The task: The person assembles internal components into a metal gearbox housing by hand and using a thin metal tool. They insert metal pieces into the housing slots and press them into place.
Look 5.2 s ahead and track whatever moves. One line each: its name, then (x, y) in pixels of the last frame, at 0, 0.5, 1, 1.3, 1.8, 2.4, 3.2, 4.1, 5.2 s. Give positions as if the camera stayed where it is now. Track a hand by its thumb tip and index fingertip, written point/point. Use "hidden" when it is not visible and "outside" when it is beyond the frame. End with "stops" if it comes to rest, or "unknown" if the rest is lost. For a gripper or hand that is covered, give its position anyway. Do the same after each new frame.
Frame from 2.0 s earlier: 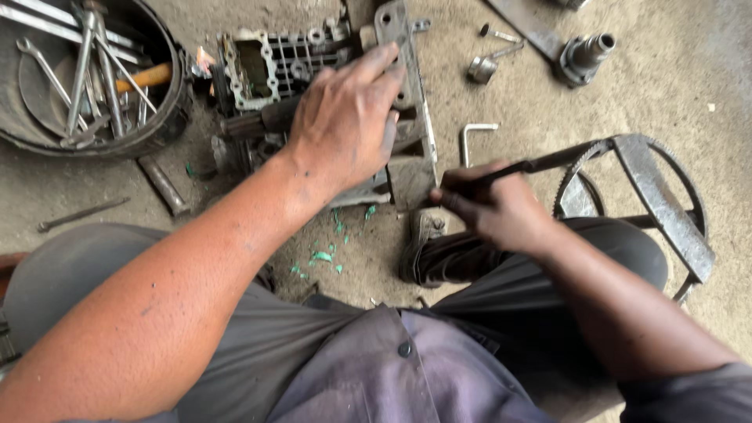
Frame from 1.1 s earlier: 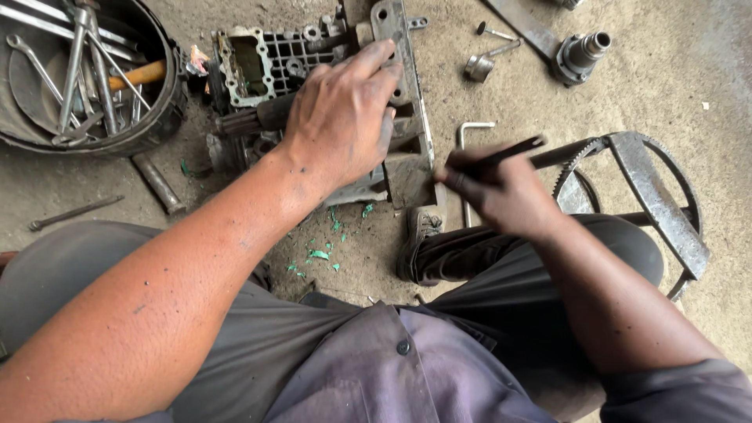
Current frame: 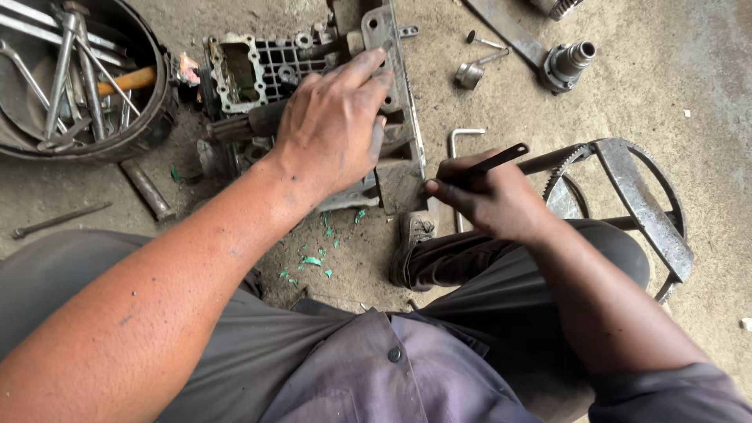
thin black metal blade: (475, 169) (468, 176) (477, 168) (472, 178) (481, 162) (477, 166) (481, 167) (482, 156) (458, 191)
left hand: (371, 115)/(378, 70) (371, 111)/(379, 70) (374, 115)/(379, 71) (372, 116)/(378, 72) (369, 114)/(377, 73) (368, 116)/(373, 71) (370, 114)/(374, 72) (410, 164)/(414, 174) (375, 131)/(354, 134)
right hand: (425, 191)/(442, 196) (427, 193)/(428, 195) (432, 188)/(442, 191) (427, 197)/(448, 199) (427, 180)/(444, 187) (429, 187)/(446, 193) (429, 182)/(437, 192) (435, 169)/(439, 182) (424, 200)/(430, 204)

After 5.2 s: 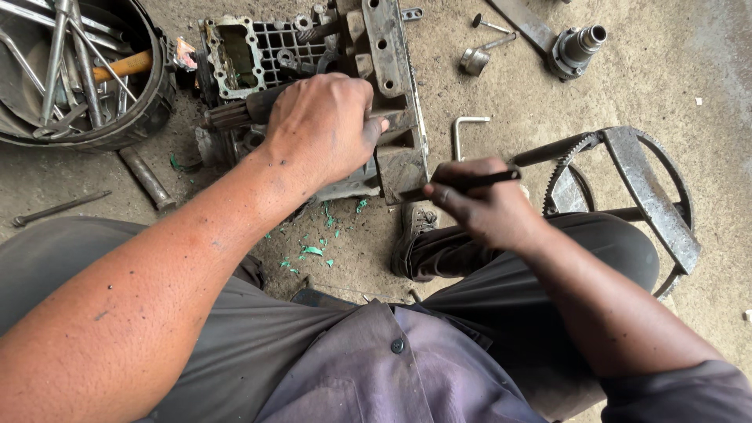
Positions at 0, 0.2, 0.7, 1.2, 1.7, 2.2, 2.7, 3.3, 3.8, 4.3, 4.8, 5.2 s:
thin black metal blade: (462, 184) (477, 171) (460, 182) (459, 183) (476, 173) (483, 165) (472, 171) (476, 162) (470, 174) (475, 157) (471, 143) (448, 180)
right hand: (427, 193)/(433, 198) (431, 182)/(435, 183) (426, 194)/(427, 191) (431, 186)/(435, 180) (444, 182)/(447, 182) (439, 182)/(444, 180) (440, 182)/(446, 182) (428, 175)/(435, 179) (442, 181)/(455, 185) (445, 162)/(446, 158) (429, 160)/(431, 160) (424, 185)/(425, 177)

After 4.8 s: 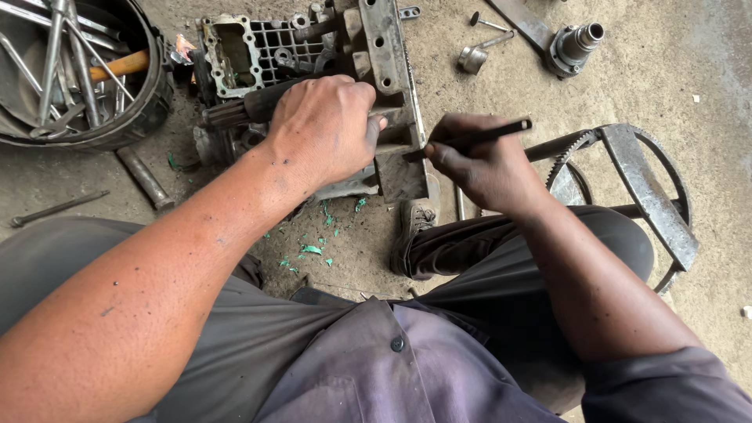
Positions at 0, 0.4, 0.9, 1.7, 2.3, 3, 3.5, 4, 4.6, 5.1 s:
thin black metal blade: (468, 140) (445, 177) (466, 152) (465, 139) (449, 170) (450, 166) (436, 184) (441, 150) (432, 150) (424, 128)
right hand: (426, 157)/(429, 157) (422, 182)/(423, 174) (427, 159)/(427, 151) (420, 158)/(426, 156) (427, 177)/(420, 180) (429, 171)/(421, 170) (414, 188)/(416, 180) (413, 162)/(410, 160) (407, 163)/(402, 157) (394, 155)/(396, 143)

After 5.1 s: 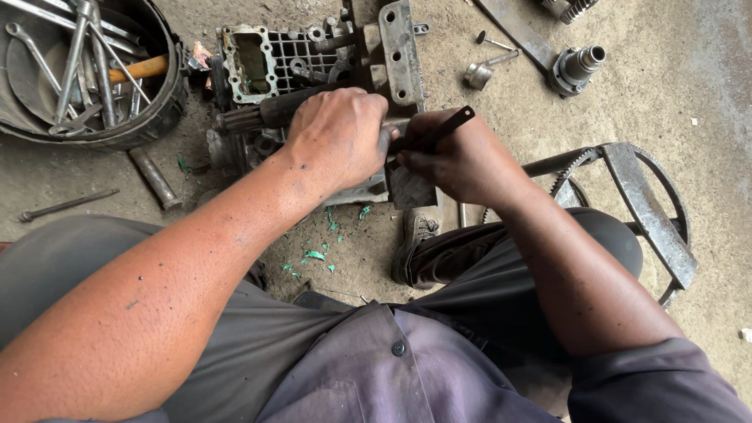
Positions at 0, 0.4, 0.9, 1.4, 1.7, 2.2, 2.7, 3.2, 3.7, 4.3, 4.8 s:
thin black metal blade: (431, 136) (434, 136) (437, 134) (435, 133) (434, 133) (438, 137) (436, 153) (423, 171) (436, 161) (453, 129) (463, 125)
left hand: (374, 128)/(369, 126) (377, 161)/(385, 161) (376, 163)/(383, 164) (379, 162)/(386, 162) (381, 165)/(385, 162) (380, 163)/(386, 162) (380, 162)/(384, 162) (380, 158)/(380, 161) (392, 156)/(370, 171) (370, 148)/(373, 155) (380, 138)/(366, 153)
right hand: (402, 161)/(404, 150) (412, 167)/(409, 155) (413, 157)/(407, 145) (411, 157)/(409, 145) (411, 159)/(412, 148) (411, 164)/(402, 154) (411, 175)/(409, 167) (409, 195)/(411, 188) (422, 178)/(425, 177) (419, 161)/(420, 161) (422, 149)/(432, 146)

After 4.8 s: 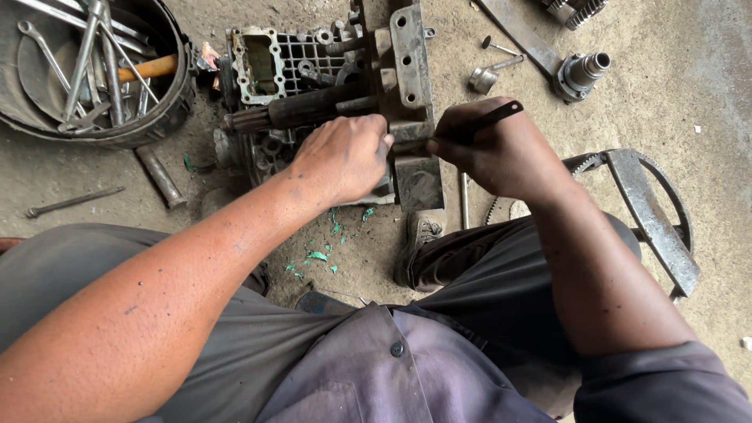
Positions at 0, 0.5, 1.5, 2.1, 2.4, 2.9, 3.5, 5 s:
thin black metal blade: (470, 128) (441, 159) (450, 158) (440, 179) (441, 180) (470, 169) (464, 160) (466, 147)
left hand: (386, 139)/(372, 154) (364, 155)/(371, 155) (380, 151)/(377, 153) (367, 153)/(371, 157) (364, 156)/(372, 158) (378, 152)/(372, 157) (372, 153)/(369, 158) (391, 137)/(383, 137)
right hand: (428, 151)/(438, 148) (414, 173)/(423, 169) (421, 181)/(419, 172) (420, 197)/(426, 194) (419, 199)/(425, 198) (424, 196)/(426, 192) (424, 179)/(427, 175) (443, 164)/(449, 153)

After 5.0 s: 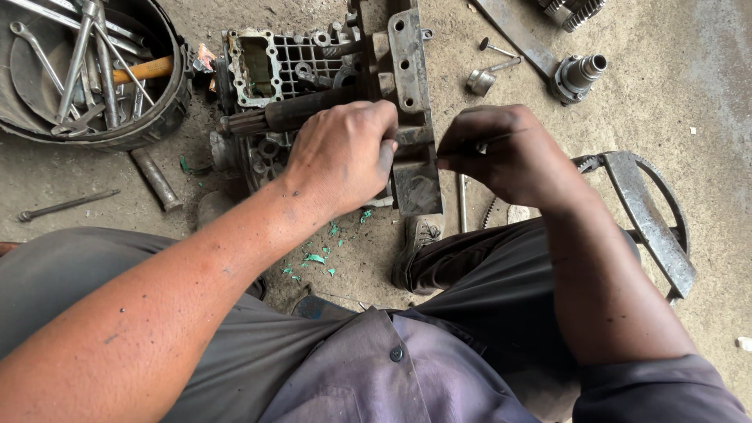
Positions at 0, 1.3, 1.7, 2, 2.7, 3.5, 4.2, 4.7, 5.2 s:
thin black metal blade: (464, 152) (459, 150) (436, 170) (442, 162) (445, 169) (446, 177) (444, 167) (462, 159) (443, 176)
left hand: (388, 141)/(381, 140) (409, 178)/(410, 173) (384, 137)/(380, 141) (376, 139)/(369, 127) (387, 133)/(369, 125) (354, 104)/(353, 93) (362, 125)/(362, 77) (365, 126)/(363, 73) (363, 125)/(361, 69)
right hand: (441, 169)/(447, 157) (434, 160)/(441, 158) (426, 182)/(433, 168) (438, 178)/(441, 165) (431, 183)/(443, 173) (426, 186)/(424, 176) (435, 181)/(441, 173) (447, 168)/(460, 160) (432, 184)/(432, 176)

